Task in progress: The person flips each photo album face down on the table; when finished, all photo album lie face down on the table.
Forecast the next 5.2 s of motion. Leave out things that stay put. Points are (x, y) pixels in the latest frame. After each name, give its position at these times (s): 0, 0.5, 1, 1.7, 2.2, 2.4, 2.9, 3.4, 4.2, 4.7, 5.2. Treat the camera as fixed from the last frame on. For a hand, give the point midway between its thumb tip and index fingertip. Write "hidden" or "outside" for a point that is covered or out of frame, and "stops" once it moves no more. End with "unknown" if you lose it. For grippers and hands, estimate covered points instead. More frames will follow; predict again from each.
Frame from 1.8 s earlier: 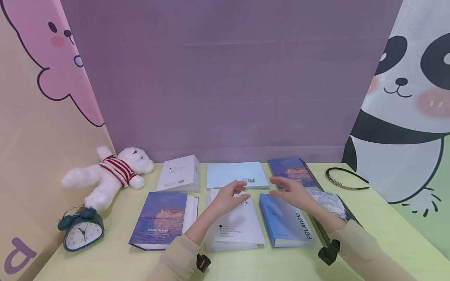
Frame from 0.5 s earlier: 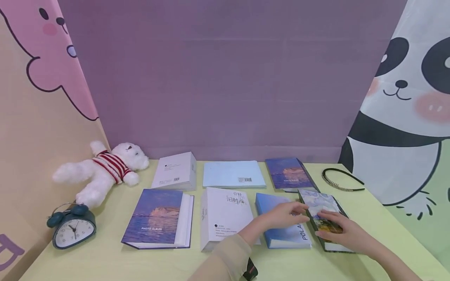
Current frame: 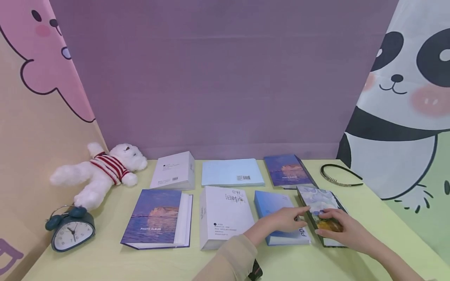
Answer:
green landscape painting photo album: (325, 212) (324, 211) (324, 211) (321, 206) (319, 202) (320, 201) (323, 201) (327, 201) (331, 207) (331, 208) (328, 210)
left hand: (315, 212) (318, 216) (315, 217) (315, 209) (315, 199) (318, 198) (320, 194) (325, 200) (328, 220) (329, 226) (329, 226)
right hand: (322, 221) (326, 226) (327, 226) (328, 216) (331, 205) (334, 203) (336, 198) (343, 193) (357, 201) (358, 203) (347, 206)

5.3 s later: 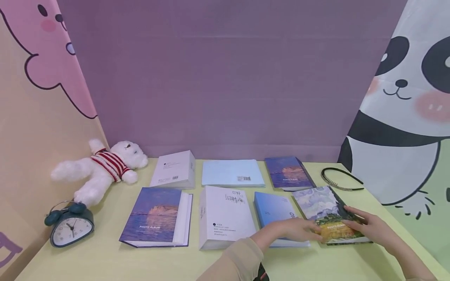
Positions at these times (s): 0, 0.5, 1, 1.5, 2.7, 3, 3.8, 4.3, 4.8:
blue Polaroid photo album: (281, 219) (281, 219) (281, 219) (281, 219) (279, 218) (276, 214) (275, 210) (275, 205) (273, 204)
left hand: (329, 231) (326, 222) (313, 214) (292, 202) (268, 203) (269, 202) (268, 199) stops
right hand: (348, 210) (347, 211) (331, 201) (308, 203) (280, 224) (279, 221) (283, 214) (284, 208) (280, 203)

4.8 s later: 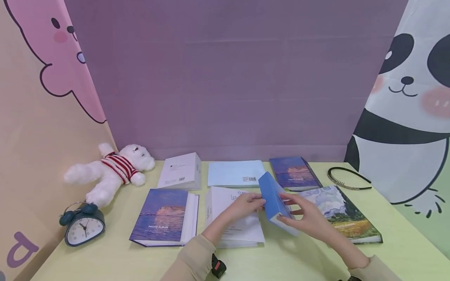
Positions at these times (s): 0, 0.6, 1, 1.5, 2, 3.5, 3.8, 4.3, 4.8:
blue Polaroid photo album: (278, 204) (278, 200) (284, 201) (289, 207) (289, 210) stops
left hand: (273, 197) (275, 192) (280, 202) (282, 212) (280, 216) (279, 214) (277, 208) (262, 199) (240, 194)
right hand: (285, 202) (288, 198) (297, 193) (307, 196) (309, 206) (305, 207) (301, 201) (280, 195) (259, 200)

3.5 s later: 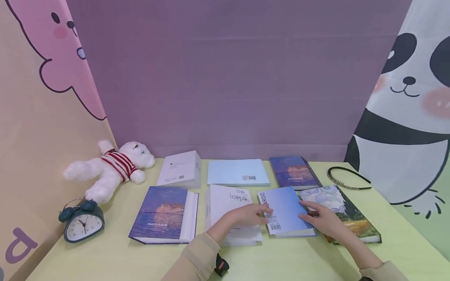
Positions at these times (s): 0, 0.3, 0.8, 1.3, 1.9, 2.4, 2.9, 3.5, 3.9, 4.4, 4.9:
white photo album with black lettering: (233, 214) (233, 214) (233, 214) (233, 214) (233, 214) (234, 214) (233, 212) (228, 208) (226, 206) (220, 204) (222, 201)
left hand: (278, 213) (276, 207) (262, 198) (239, 193) (220, 196) (221, 204) (222, 201) (214, 192) (213, 188) (215, 185) (222, 187)
right hand: (304, 206) (300, 201) (280, 194) (258, 199) (248, 208) (248, 211) (246, 210) (241, 206) (235, 198) (230, 192) (236, 188)

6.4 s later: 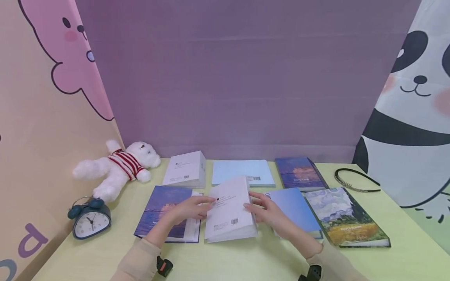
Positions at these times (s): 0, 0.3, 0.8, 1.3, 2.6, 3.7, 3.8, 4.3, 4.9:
left hand: (224, 200) (222, 202) (223, 205) (224, 204) (214, 197) (165, 194) (163, 196) (165, 203) (168, 198)
right hand: (255, 195) (256, 197) (259, 201) (259, 200) (241, 193) (196, 207) (195, 209) (196, 216) (194, 213)

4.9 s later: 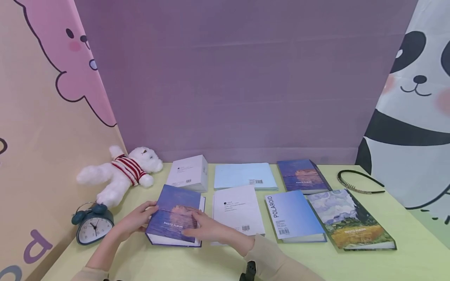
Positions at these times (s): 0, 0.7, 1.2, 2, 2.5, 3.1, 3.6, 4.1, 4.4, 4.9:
purple seaside cliff photo album: (175, 215) (166, 210) (163, 205) (167, 202) (171, 203) (175, 210) (174, 213) stops
left hand: (171, 202) (162, 193) (156, 185) (171, 189) (173, 195) (184, 211) (176, 209) stops
right hand: (197, 217) (184, 210) (175, 202) (182, 193) (187, 190) (197, 206) (199, 212) (201, 217) stops

